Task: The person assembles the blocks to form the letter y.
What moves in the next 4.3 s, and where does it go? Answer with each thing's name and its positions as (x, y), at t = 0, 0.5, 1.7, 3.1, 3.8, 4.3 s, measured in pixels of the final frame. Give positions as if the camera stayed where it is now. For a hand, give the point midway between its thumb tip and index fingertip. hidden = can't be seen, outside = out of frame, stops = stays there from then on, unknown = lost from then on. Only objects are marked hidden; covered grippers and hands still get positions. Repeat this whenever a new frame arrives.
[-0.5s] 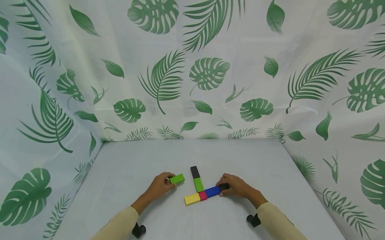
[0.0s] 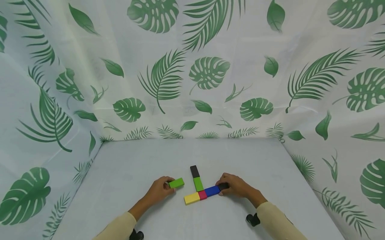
green block with black end: (175, 183) (175, 188) (174, 194) (175, 200) stops
left hand: (182, 185) (183, 189) (181, 195) (182, 201) stops

